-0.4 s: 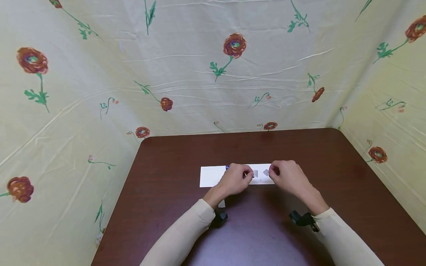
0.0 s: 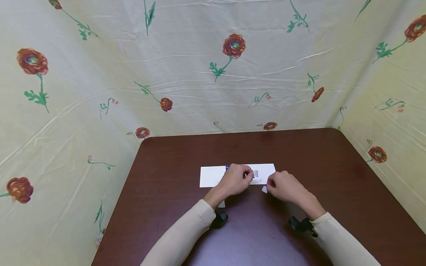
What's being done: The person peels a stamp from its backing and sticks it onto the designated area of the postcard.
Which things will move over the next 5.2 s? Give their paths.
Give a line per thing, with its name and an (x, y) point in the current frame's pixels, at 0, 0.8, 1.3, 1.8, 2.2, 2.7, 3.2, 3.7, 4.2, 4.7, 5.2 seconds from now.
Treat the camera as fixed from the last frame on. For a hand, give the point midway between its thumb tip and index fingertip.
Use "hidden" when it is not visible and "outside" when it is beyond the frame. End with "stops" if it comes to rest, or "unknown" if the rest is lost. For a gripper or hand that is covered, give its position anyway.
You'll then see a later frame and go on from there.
small green stamp: (256, 174) (256, 175) (258, 176) (258, 177) (258, 177) (259, 175) (259, 174) (262, 167) (268, 161) (270, 161) (271, 168)
left hand: (246, 175) (246, 176) (249, 177) (251, 177) (251, 176) (250, 175) (248, 171) (253, 166) (259, 161) (261, 161) (261, 166)
right hand: (263, 187) (263, 188) (256, 181) (252, 179) (253, 178) (255, 176) (257, 172) (260, 164) (264, 159) (266, 160) (267, 165)

